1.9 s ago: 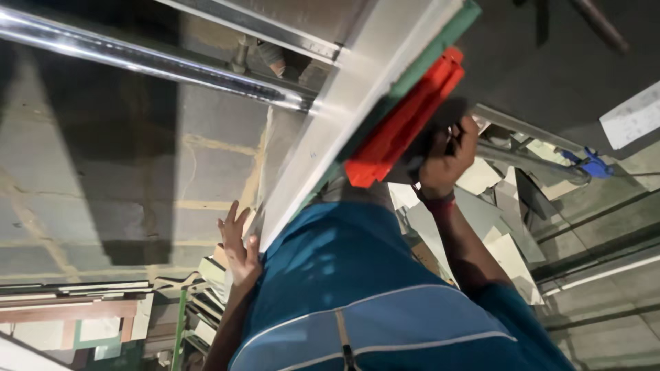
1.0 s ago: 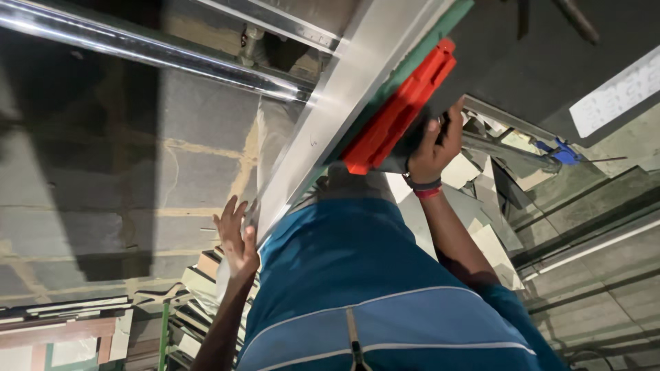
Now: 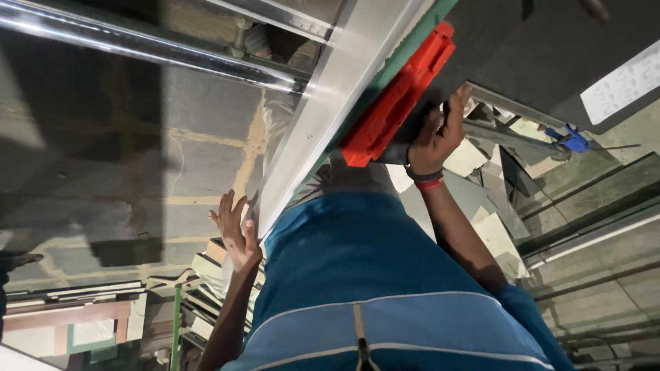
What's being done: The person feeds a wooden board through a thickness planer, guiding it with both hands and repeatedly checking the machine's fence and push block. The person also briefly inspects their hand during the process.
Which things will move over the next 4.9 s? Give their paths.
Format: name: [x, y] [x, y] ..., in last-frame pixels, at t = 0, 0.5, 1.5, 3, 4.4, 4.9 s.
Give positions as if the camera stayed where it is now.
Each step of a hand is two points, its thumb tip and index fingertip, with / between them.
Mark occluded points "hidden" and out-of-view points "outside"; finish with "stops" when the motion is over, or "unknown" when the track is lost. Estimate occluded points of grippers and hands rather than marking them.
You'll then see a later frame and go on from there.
left hand: [249, 217]/[246, 198] [251, 218]/[248, 199] [181, 167]/[182, 126] [221, 155]/[247, 133] [231, 208]/[240, 206] [223, 183]/[242, 200]
right hand: [435, 108]/[445, 82] [437, 107]/[449, 80] [430, 99]/[438, 72] [442, 121]/[417, 109] [361, 101]/[337, 96] [357, 99]/[335, 100]

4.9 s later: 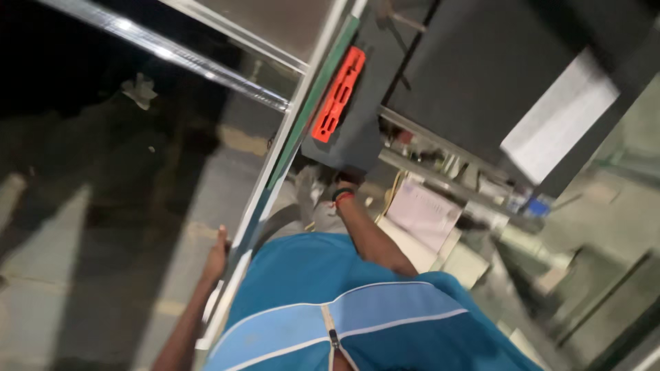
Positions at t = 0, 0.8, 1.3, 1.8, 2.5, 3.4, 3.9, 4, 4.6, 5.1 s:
left hand: [223, 223]/[236, 251] [193, 264]/[173, 267] [187, 263]/[169, 266] [180, 272]/[162, 272] [192, 264]/[175, 267] [197, 260]/[179, 261] stops
right hand: [337, 155]/[321, 157] [377, 122]/[384, 106] [336, 128]/[359, 98] [333, 104]/[359, 83] [340, 104]/[362, 84] stops

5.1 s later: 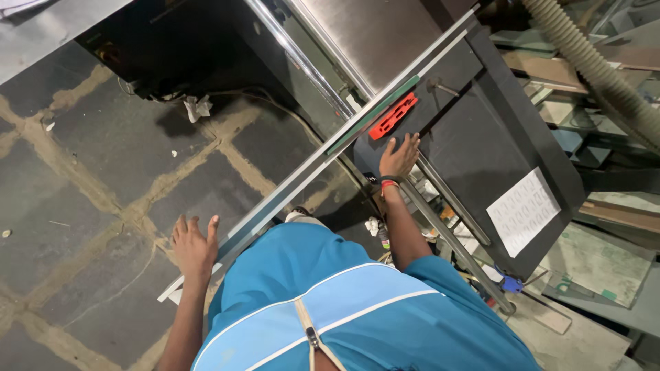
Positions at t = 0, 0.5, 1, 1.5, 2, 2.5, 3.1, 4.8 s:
left hand: [216, 219]/[195, 218] [216, 219]/[195, 218] [216, 219]/[196, 218] [217, 217]/[196, 217] [217, 217]/[197, 215] [217, 216]/[197, 216] [217, 215]/[196, 215] outside

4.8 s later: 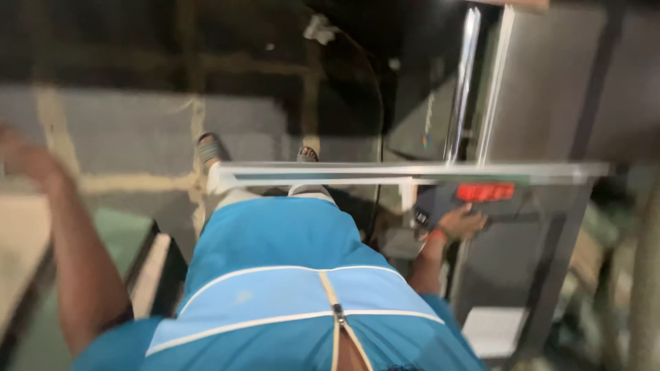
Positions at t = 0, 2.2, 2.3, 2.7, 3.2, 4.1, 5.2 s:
brown wood-grain board: hidden hidden [92, 68] [111, 43] [302, 29] [483, 98] [559, 151]
right hand: [477, 197]/[491, 207] [327, 263]/[330, 261] [299, 276]/[302, 275] [279, 269]/[284, 267] [324, 263]/[326, 260] [486, 256]/[485, 259] [473, 246]/[487, 262]

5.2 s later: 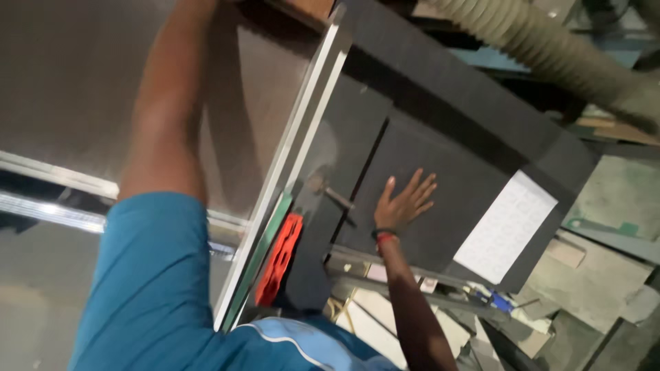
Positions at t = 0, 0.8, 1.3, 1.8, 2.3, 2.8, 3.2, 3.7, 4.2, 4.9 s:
brown wood-grain board: [304, 10] hidden hidden outside outside outside hidden hidden hidden hidden
left hand: [288, 24]/[277, 6] [265, 133]/[261, 106] [175, 342]/[161, 331] [182, 331]/[170, 324] [175, 352]/[166, 329] outside/[153, 369] outside outside stops
right hand: [392, 179]/[422, 170] [384, 155]/[416, 147] [377, 145]/[419, 135] [367, 174]/[413, 139] [380, 154]/[419, 149] [387, 148]/[418, 147] stops

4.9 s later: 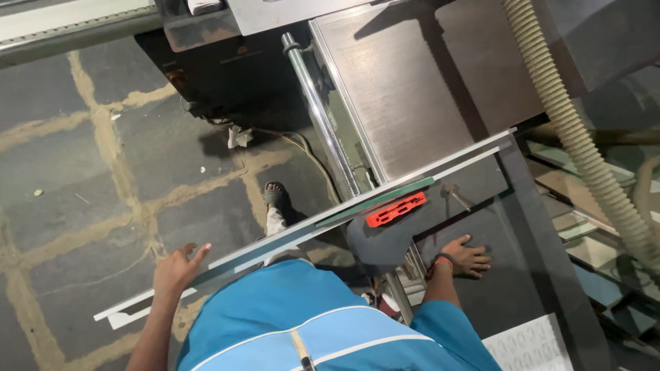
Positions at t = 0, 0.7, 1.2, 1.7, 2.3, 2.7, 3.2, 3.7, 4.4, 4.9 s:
left hand: [208, 246]/[193, 246] [211, 243]/[194, 243] [212, 241]/[197, 242] [213, 242]/[196, 241] [212, 244]/[195, 243] [209, 244]/[193, 242] [212, 250]/[199, 252] [253, 250]/[247, 254] [347, 200]/[360, 180] unknown
right hand: [472, 232]/[491, 248] [473, 232]/[489, 248] [473, 232]/[493, 247] [473, 233]/[492, 247] [472, 234]/[492, 248] [472, 234]/[492, 249] [474, 231]/[495, 246] [393, 286]/[374, 282] [397, 307]/[383, 306] [418, 312]/[407, 308]

